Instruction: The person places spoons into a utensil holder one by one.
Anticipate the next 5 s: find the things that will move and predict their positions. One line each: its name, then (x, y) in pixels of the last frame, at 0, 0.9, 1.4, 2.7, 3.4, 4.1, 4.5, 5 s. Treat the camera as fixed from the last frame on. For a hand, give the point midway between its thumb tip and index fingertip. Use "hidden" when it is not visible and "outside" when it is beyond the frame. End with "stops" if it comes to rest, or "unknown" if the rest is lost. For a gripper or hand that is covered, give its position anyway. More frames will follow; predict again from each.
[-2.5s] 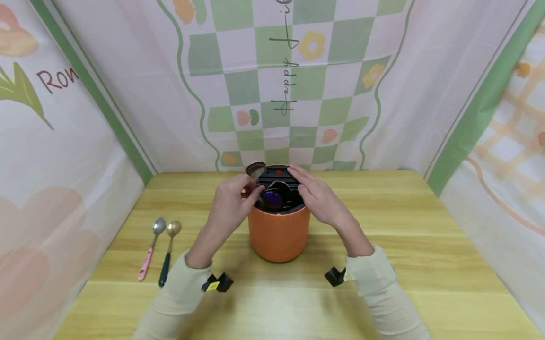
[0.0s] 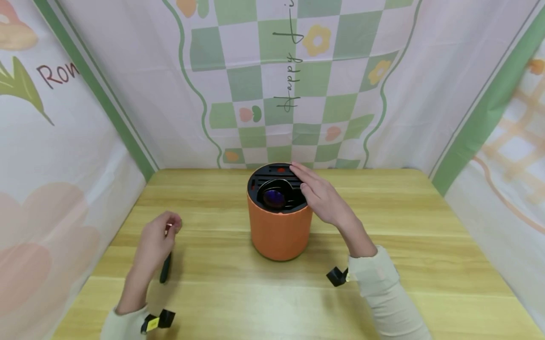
gold spoon with dark green handle: (167, 263) (169, 251) (172, 250) (191, 227) (210, 206) (225, 170) (247, 163) (264, 168)
left hand: (190, 224) (181, 256) (182, 256) (207, 229) (227, 209) (244, 175) (259, 168) (274, 184)

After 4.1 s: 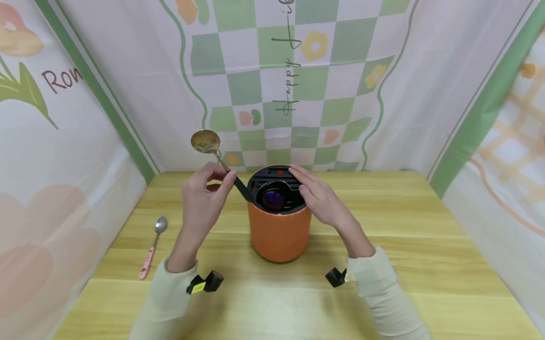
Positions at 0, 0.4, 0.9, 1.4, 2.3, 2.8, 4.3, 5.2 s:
gold spoon with dark green handle: (225, 167) (241, 161) (260, 168) (263, 177) hidden hidden hidden hidden
left hand: (244, 176) (259, 170) (273, 185) (275, 183) (276, 183) (253, 192) (170, 238) (166, 256)

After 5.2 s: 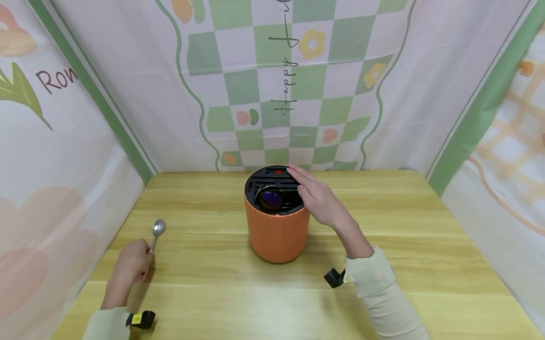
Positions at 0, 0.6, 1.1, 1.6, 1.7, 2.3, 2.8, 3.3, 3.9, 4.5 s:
silver spoon with pink handle: (152, 247) (161, 243) (177, 226) (195, 214) (200, 213) (224, 198) (235, 183) (244, 174) (257, 181) (255, 199)
left hand: (163, 257) (174, 249) (190, 232) (210, 222) (215, 221) (240, 209) (253, 193) (261, 183) (271, 193) (261, 194)

